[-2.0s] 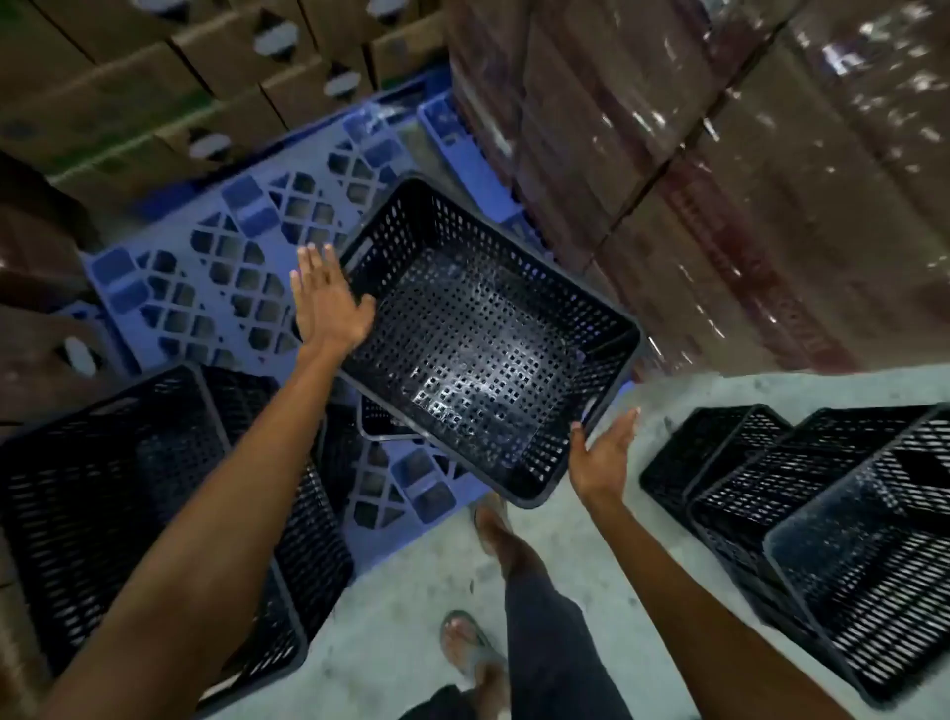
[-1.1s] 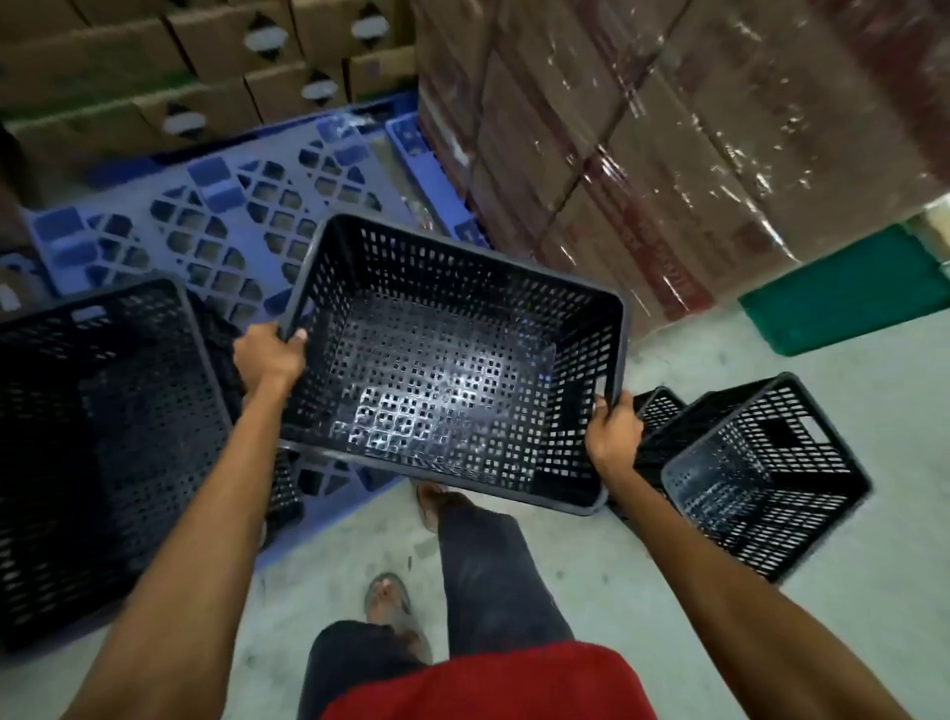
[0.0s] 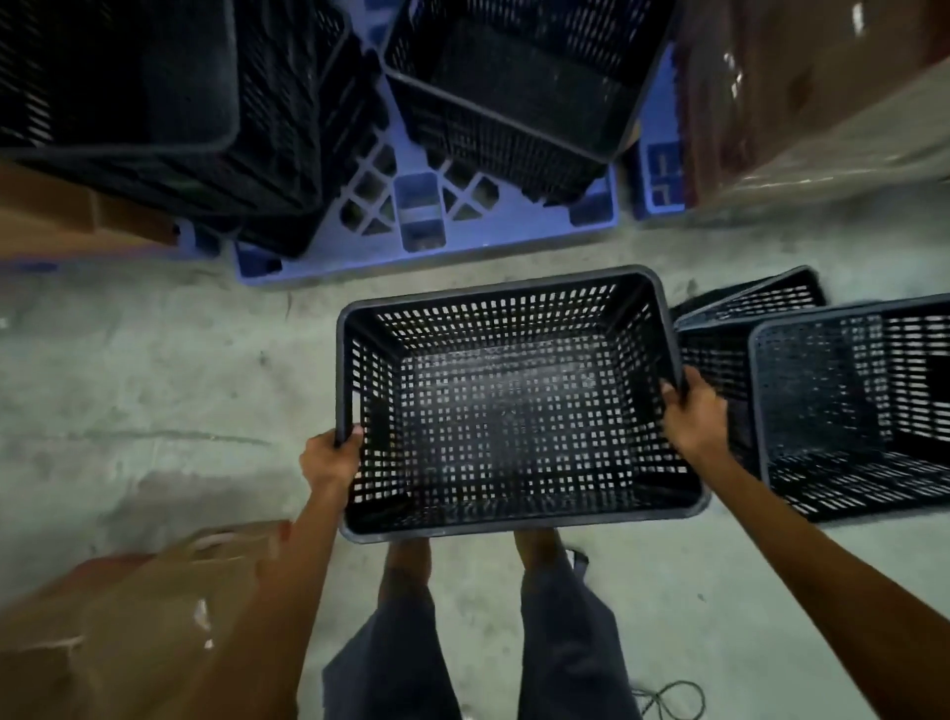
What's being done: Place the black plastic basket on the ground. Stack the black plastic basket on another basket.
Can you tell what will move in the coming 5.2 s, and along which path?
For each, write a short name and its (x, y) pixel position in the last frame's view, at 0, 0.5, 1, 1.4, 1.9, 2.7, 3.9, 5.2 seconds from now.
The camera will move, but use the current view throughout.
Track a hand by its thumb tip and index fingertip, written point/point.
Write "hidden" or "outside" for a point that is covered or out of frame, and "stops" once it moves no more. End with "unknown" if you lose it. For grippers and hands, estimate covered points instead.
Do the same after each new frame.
black plastic basket: (517, 405) (501, 340) stops
black plastic basket: (520, 82) (520, 82) (520, 82) (520, 82) (520, 82) (520, 82) (534, 51) (498, 342)
left hand: (359, 425)/(354, 439) (405, 362)/(400, 374) (415, 373)/(384, 361) (426, 388)/(401, 368) (275, 404)/(259, 377) (332, 21)/(338, 14) (398, 1)/(382, 43) (373, 365)/(376, 390)
right hand: (670, 385)/(673, 384) (601, 328)/(604, 330) (585, 349)/(607, 324) (529, 381)/(549, 330) (450, 332)/(456, 251) (467, 58)/(514, 26) (679, 113)/(685, 110) (639, 346)/(644, 336)

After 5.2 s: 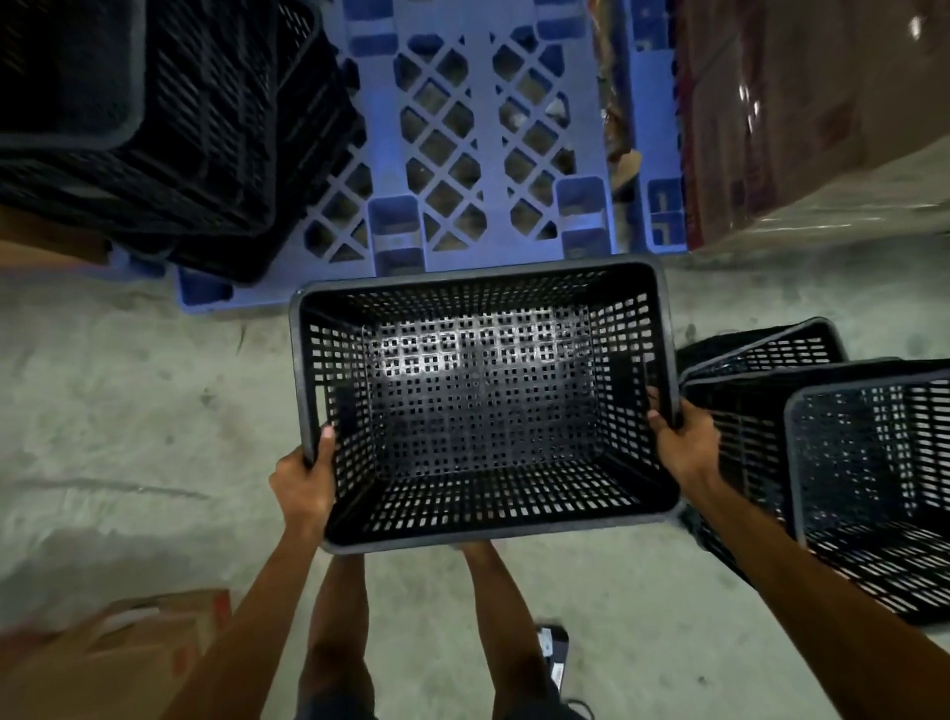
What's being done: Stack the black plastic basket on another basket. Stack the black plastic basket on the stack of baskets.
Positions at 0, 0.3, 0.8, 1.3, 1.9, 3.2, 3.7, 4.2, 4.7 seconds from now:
black plastic basket: (484, 401) (483, 403) (482, 403) (485, 398) (460, 331) stops
black plastic basket: (126, 104) (126, 104) (126, 104) (126, 104) (126, 104) (126, 104) (181, 76) (235, 125) (238, 83)
left hand: (325, 427)/(328, 457) (329, 427)/(331, 462) (328, 442)/(301, 422) (320, 437)/(296, 386) (354, 449)/(333, 399) outside outside outside/(11, 168) outside
right hand: (653, 411)/(657, 397) (647, 418)/(649, 402) (657, 407)/(690, 357) (646, 397)/(652, 345) (614, 420)/(645, 351) outside outside outside outside

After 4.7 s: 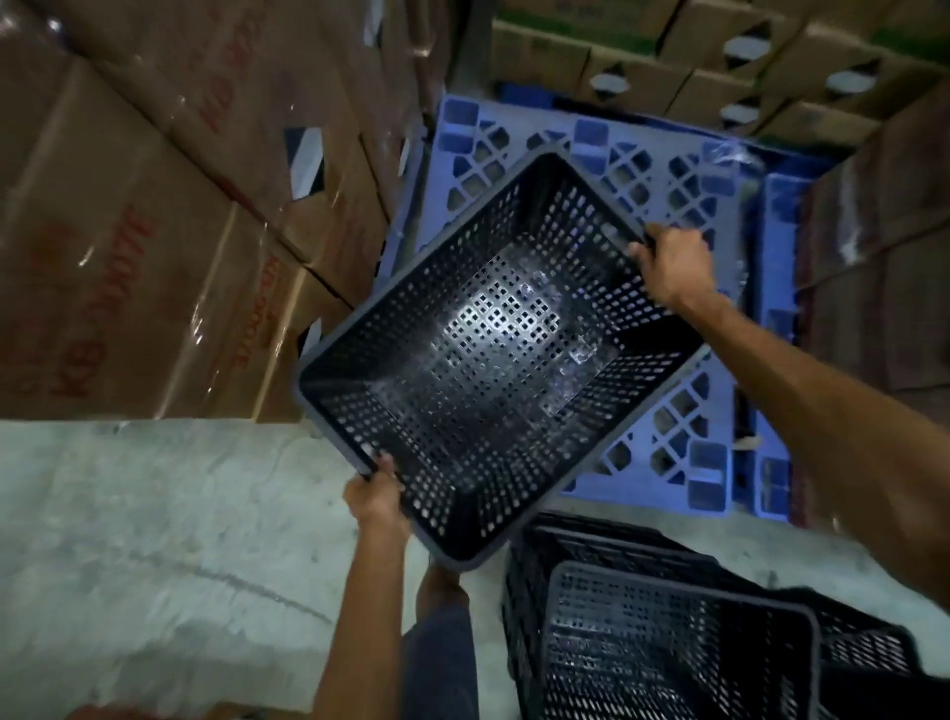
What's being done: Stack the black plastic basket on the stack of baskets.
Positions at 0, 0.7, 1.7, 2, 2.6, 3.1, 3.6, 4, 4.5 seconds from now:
black plastic basket: (505, 353) (718, 587) (667, 683) (666, 676) (651, 652) (652, 652) (645, 655) (650, 628) (695, 625)
left hand: (393, 454)/(395, 465) outside outside outside outside outside outside outside outside
right hand: (639, 240)/(652, 248) outside outside outside outside outside outside outside outside

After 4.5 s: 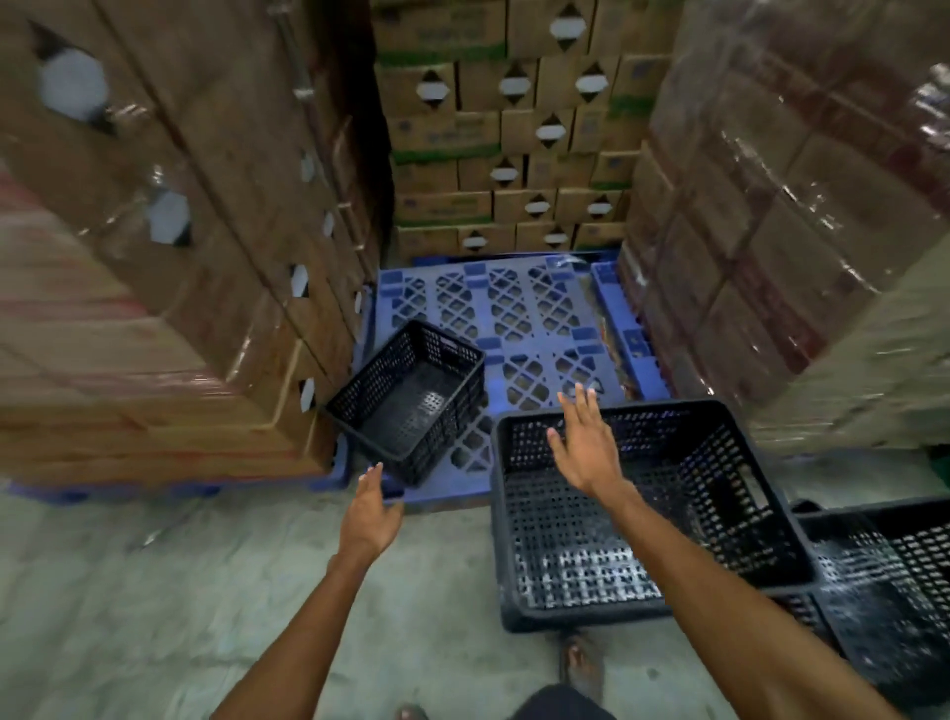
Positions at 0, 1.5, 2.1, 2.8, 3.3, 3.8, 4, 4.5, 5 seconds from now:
black plastic basket: (411, 401) (409, 393) (411, 410) (411, 259) (508, 286) (581, 410) (595, 433) (626, 444) (613, 442)
left hand: (400, 501)/(377, 465) (369, 423)/(348, 433) (360, 447)/(355, 449) (273, 304)/(275, 312) (311, 259)/(303, 270) (444, 377)/(426, 407) (475, 406)/(456, 443) (529, 431)/(505, 458) (519, 432)/(500, 455)
right hand: (553, 427)/(565, 391) (440, 357)/(444, 337) (450, 342)/(455, 344) (505, 182)/(518, 196) (662, 201)/(684, 162) (803, 343)/(806, 296) (840, 384)/(843, 339) (886, 413)/(889, 367) (867, 410)/(870, 364)

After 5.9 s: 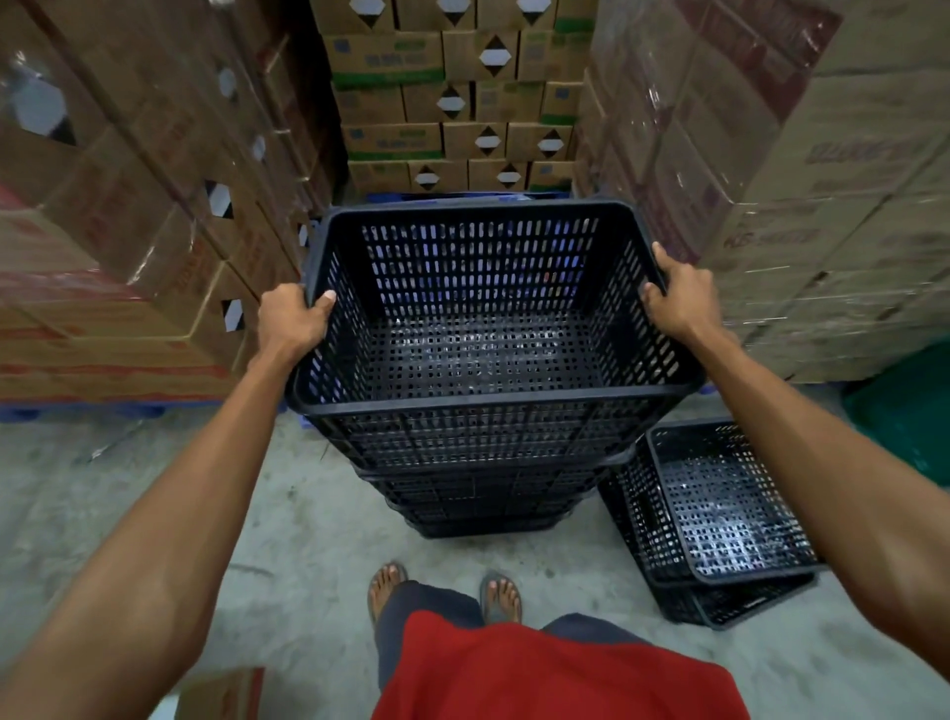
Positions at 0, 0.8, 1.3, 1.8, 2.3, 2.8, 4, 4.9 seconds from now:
black plastic basket: (730, 502) (730, 502) (730, 502) (730, 502) (730, 502) (730, 502) (768, 494) outside
left hand: (332, 293)/(315, 318) (354, 325)/(310, 279) (353, 337)/(318, 277) (363, 338)/(319, 272) (633, 341)/(648, 311) (800, 587)/(815, 568) (688, 501)/(674, 495) outside
right hand: (648, 285)/(662, 246) (633, 312)/(662, 248) (632, 319)/(662, 251) (630, 316)/(657, 248) (776, 429)/(804, 402) (942, 626)/outside (898, 479)/(892, 479) outside

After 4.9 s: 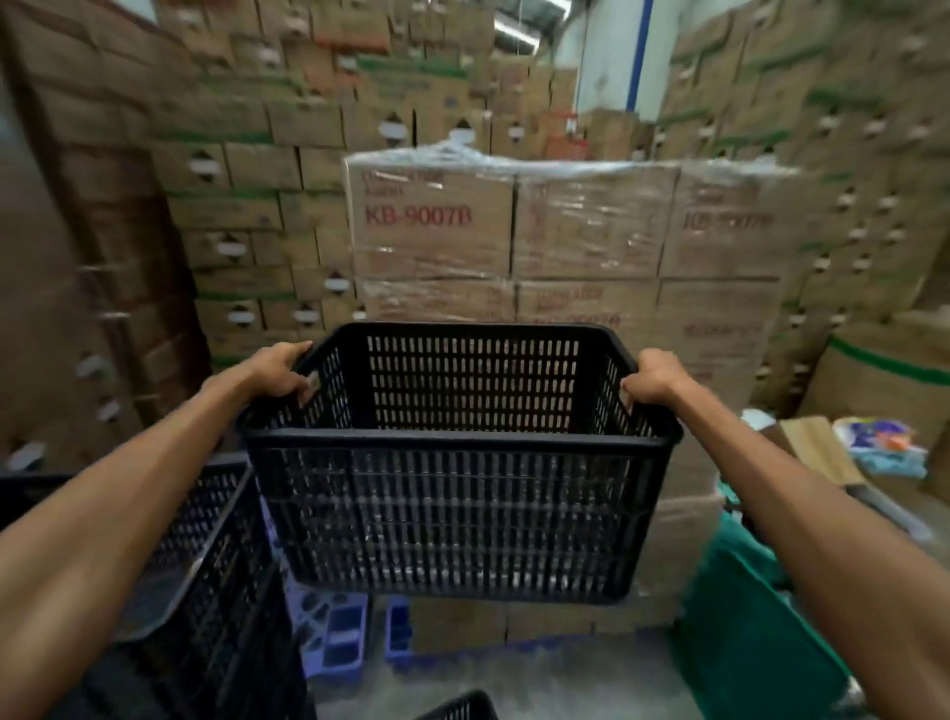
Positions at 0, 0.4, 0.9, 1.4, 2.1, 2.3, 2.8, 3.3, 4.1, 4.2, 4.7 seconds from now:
black plastic basket: (463, 453) (352, 397) (96, 445) outside outside outside outside outside (0, 483) outside outside
left hand: (312, 385)/(308, 342) (166, 299)/(164, 261) outside outside outside outside outside outside outside outside outside
right hand: (626, 391)/(636, 389) (537, 308)/(533, 290) (284, 337)/(283, 334) (144, 394)/(170, 370) (155, 409)/(187, 383) (153, 413)/(189, 381) (164, 399)/(196, 368) (168, 402)/(202, 366) (171, 403)/(214, 366) (168, 407)/(213, 365) (162, 407)/(206, 368)

